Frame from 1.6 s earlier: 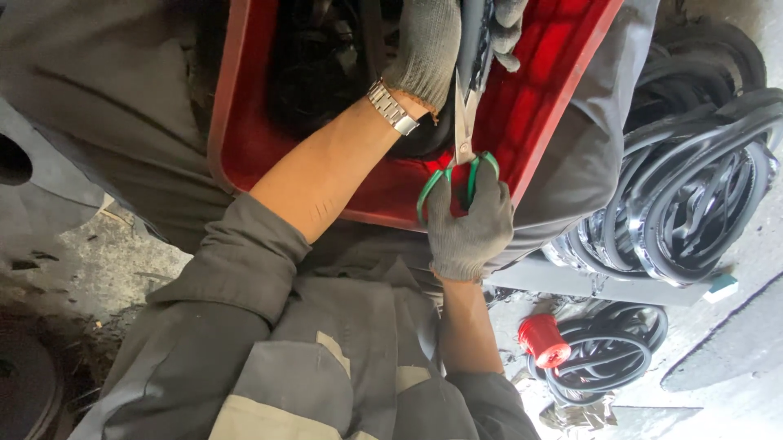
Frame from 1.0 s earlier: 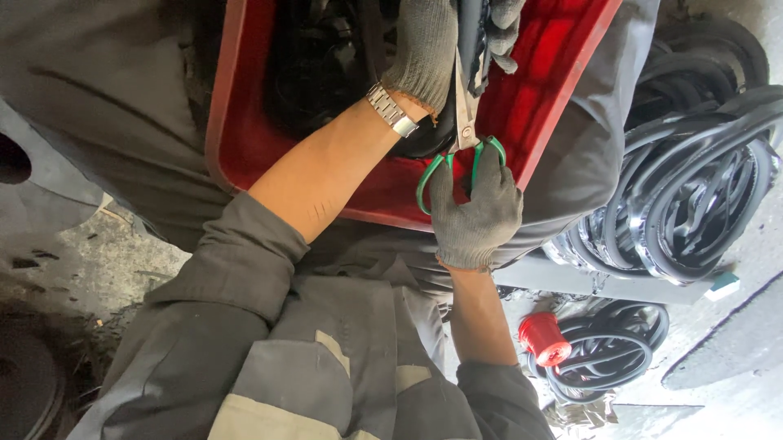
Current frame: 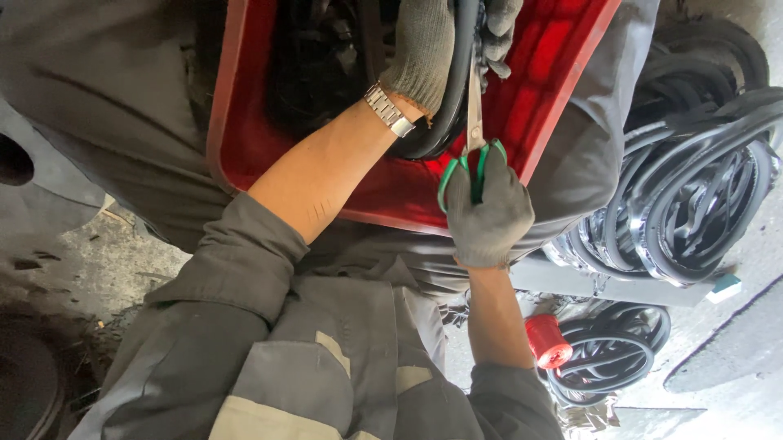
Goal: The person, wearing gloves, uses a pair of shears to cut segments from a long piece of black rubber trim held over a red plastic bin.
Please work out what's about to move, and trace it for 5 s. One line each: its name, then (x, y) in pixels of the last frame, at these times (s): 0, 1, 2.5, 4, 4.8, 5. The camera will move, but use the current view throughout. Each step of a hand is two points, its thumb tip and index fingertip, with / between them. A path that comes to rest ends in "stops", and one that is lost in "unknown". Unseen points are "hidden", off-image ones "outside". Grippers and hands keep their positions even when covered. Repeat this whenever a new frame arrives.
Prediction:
green-handled shears: (475, 134) (469, 140) (545, 133) (462, 162) (465, 147) (466, 144)
black rubber trim loop: (461, 59) (458, 57) (480, 57) (458, 62) stops
left hand: outside/(488, 4) outside/(485, 8) outside/(520, 28) outside outside outside
right hand: (457, 164)/(492, 142) (452, 170)/(488, 155) (537, 161)/(548, 144) (443, 189)/(480, 174) (448, 176)/(478, 166) (448, 174)/(479, 163)

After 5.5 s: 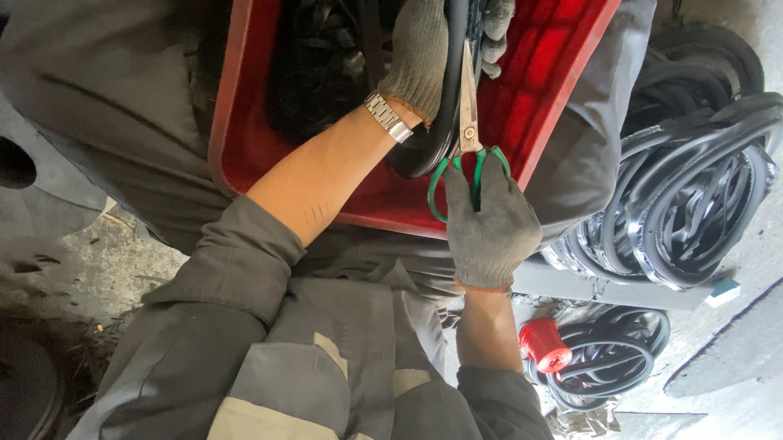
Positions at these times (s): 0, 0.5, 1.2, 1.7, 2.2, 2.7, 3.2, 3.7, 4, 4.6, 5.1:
green-handled shears: (470, 133) (477, 114) (496, 76) (515, 41) (519, 1) outside outside (492, 96) (459, 138) (447, 153) (485, 160)
black rubber trim loop: (455, 61) (459, 61) (473, 63) (478, 60) (478, 60) (473, 59) (467, 57) (465, 62) (449, 67) (450, 58) (461, 67)
left hand: outside/(490, 6) outside/(490, 13) outside/(494, 19) outside/(509, 18) outside/(496, 39) outside/(496, 32) outside/(508, 18) outside outside outside outside
right hand: (449, 166)/(480, 157) (457, 152)/(487, 145) (478, 119)/(505, 123) (502, 96)/(526, 106) (510, 59)/(536, 79) (522, 28)/(532, 31) (638, 40)/(626, 54) (453, 145)/(469, 123) (436, 178)/(457, 151) (425, 181)/(464, 159) (466, 189)/(498, 166)

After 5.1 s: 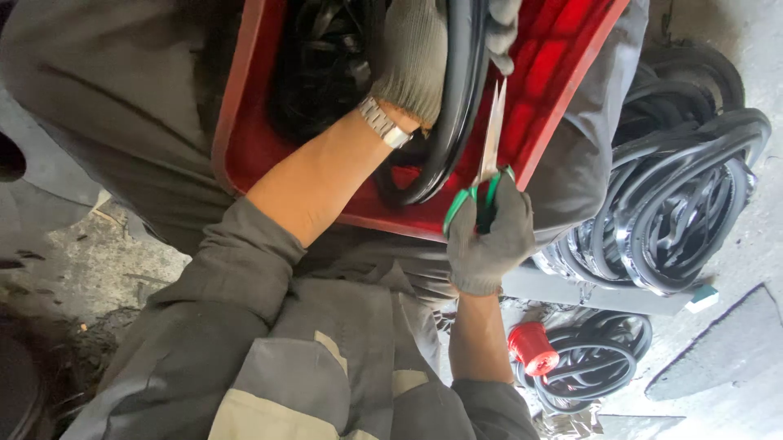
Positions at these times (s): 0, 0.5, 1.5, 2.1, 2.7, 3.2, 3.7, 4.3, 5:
green-handled shears: (488, 165) (474, 165) (472, 144) (463, 129) (472, 127) (472, 134) (474, 125) (511, 116) (544, 146)
black rubber trim loop: (465, 73) (481, 61) (460, 61) (459, 52) (461, 54) (460, 53) (460, 54) (480, 57) (448, 56)
left hand: outside/(468, 6) (471, 7)/(480, 2) outside/(486, 5) outside/(496, 10) outside/(490, 7) outside/(498, 7) outside/(494, 20) outside/(513, 13) outside/(457, 2)
right hand: (469, 194)/(500, 172) (447, 190)/(493, 165) (457, 175)/(491, 152) (438, 161)/(480, 140) (452, 161)/(489, 141) (453, 167)/(491, 147) (454, 158)/(494, 141) (500, 152)/(521, 132) (536, 176)/(546, 166)

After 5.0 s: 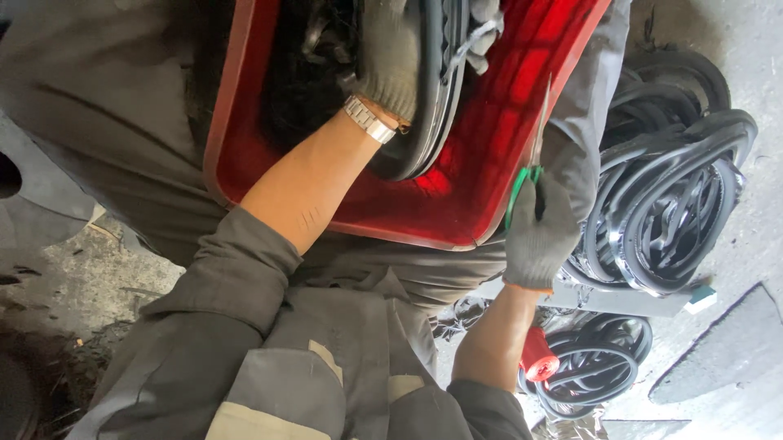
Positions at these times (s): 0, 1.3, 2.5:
green-handled shears: (536, 153) (456, 172) (467, 145)
left hand: outside/(448, 17) outside/(452, 32) (425, 21)/(446, 48)
right hand: (528, 182)/(538, 173) (441, 200)/(472, 184) (455, 179)/(483, 161)

